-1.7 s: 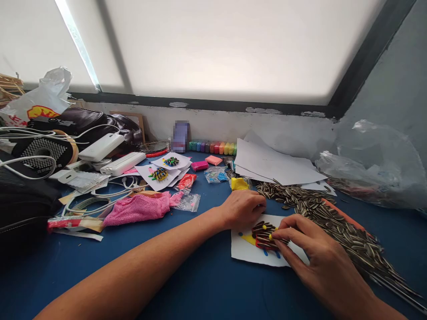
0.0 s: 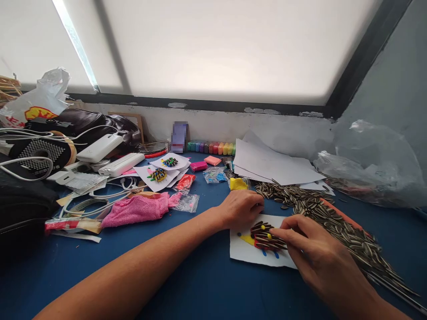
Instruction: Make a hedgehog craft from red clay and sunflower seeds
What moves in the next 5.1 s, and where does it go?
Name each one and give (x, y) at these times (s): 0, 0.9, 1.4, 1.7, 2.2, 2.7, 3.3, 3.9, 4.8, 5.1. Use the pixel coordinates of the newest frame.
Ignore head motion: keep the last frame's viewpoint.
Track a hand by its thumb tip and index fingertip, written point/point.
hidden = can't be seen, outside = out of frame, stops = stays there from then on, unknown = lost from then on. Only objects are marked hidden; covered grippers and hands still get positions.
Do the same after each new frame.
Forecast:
packet of yellow clay: (238, 184) (238, 184) (243, 187) (252, 184) (281, 205) (289, 211) (291, 217) (297, 220) (288, 202) (291, 211)
left hand: (260, 207)/(259, 212) (254, 186)/(256, 189) (238, 184)/(237, 179) (249, 181)/(249, 178) (276, 201)/(280, 198) (294, 203)/(293, 206) (303, 207)/(291, 210) (306, 223)/(295, 214) (294, 202)/(285, 198) (306, 212)/(290, 206)
right hand: (288, 237)/(271, 234) (296, 239)/(270, 229) (296, 232)/(280, 225) (295, 224)/(287, 220) (300, 211)/(288, 208) (301, 212)/(296, 220) (300, 222)/(290, 213) (309, 225)/(293, 218) (323, 220)/(311, 217) (314, 216)/(306, 215)

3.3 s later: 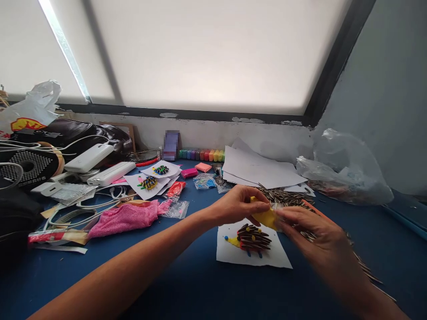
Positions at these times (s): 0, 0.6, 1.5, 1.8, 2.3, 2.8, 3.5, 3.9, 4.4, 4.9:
packet of yellow clay: (265, 215) (269, 218) (260, 202) (263, 210) (262, 212) (264, 215) (262, 215) (259, 214) (224, 188) (217, 186)
left hand: (278, 207)/(271, 210) (280, 220)/(274, 214) (271, 202)/(265, 199) (279, 211)/(270, 206) (273, 214)/(267, 208) (275, 220)/(269, 213) (274, 219)/(269, 212) (271, 217)/(268, 211) (224, 185)/(227, 170) (291, 222)/(299, 224)
right hand: (277, 221)/(269, 213) (283, 222)/(271, 218) (295, 217)/(286, 215) (288, 214)/(283, 214) (278, 222)/(275, 216) (278, 221)/(280, 222) (274, 223)/(270, 225) (292, 211)/(292, 214) (278, 218)/(275, 220) (280, 220)/(280, 197)

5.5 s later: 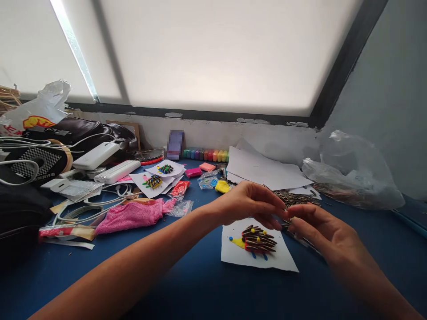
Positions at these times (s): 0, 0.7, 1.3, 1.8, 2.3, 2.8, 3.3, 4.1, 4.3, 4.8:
left hand: (289, 211)/(288, 210) (293, 209)/(280, 215) (303, 215)/(283, 220) (290, 205)/(284, 226) (228, 215)/(240, 213) (229, 216)/(241, 213) (228, 215)/(242, 213) (229, 216)/(241, 213) (229, 215)/(241, 213) (229, 218)/(233, 217)
right hand: (291, 217)/(285, 212) (299, 219)/(297, 240) (294, 217)/(293, 220) (290, 226)/(288, 227) (275, 235)/(273, 242) (273, 238)/(270, 240) (270, 239)/(269, 245) (279, 241)/(269, 241) (278, 239)/(270, 240) (284, 232)/(283, 242)

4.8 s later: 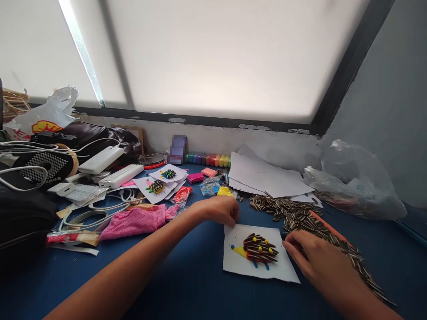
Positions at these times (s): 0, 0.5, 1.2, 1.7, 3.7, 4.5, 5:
paper card with seed hedgehog: (258, 252) (258, 252) (256, 244) (257, 240) (142, 182) stops
small yellow clay ball: (260, 249) (261, 249) (258, 241) (257, 237) hidden hidden hidden
small yellow clay ball: (270, 251) (271, 251) (268, 245) (268, 240) hidden hidden hidden
left hand: (231, 226)/(234, 224) (230, 224)/(234, 226) (235, 218)/(236, 216) (238, 217)/(236, 213) (237, 212)/(240, 210) (241, 212)/(241, 212) (235, 202)/(236, 193)
right hand: (285, 241)/(284, 251) (281, 234)/(280, 238) (280, 231)/(282, 244) (270, 238)/(271, 246) (139, 183)/(142, 184) (214, 206)/(207, 205) (258, 224)/(251, 228)

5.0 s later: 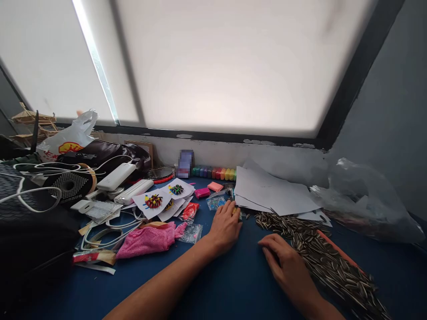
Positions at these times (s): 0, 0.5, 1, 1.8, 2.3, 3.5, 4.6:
blank white paper sheet: (265, 191) (265, 191) (267, 191) (261, 255) (258, 278) (253, 266) (271, 292)
black pen: hidden hidden hidden hidden (309, 273) (310, 239) (292, 245)
left hand: (241, 220)/(241, 211) (241, 208)/(247, 201) (244, 196)/(248, 198) (249, 245)/(251, 241) (249, 260)/(248, 248) (257, 274)/(253, 238) (265, 268)/(261, 240)
right hand: (263, 246)/(257, 249) (264, 248)/(255, 252) (264, 249)/(257, 254) (300, 239)/(300, 247) (327, 284)/(325, 292) (306, 235)/(291, 231) (273, 235)/(270, 249)

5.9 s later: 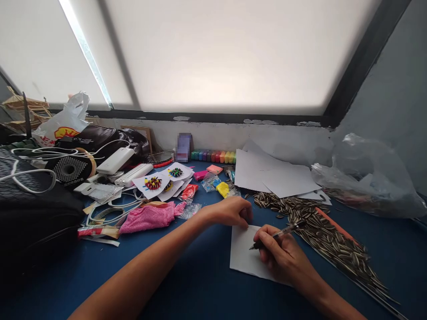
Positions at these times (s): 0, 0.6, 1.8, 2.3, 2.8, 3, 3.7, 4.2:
left hand: (246, 229)/(249, 224) (236, 248)/(245, 232) (237, 242)/(244, 232) (238, 234)/(243, 232) stops
right hand: (256, 230)/(255, 246) (255, 236)/(256, 250) (249, 234)/(246, 238) (249, 236)/(246, 241) (251, 232)/(246, 241) (250, 233)/(246, 243) (252, 231)/(252, 242) (252, 230)/(255, 246)

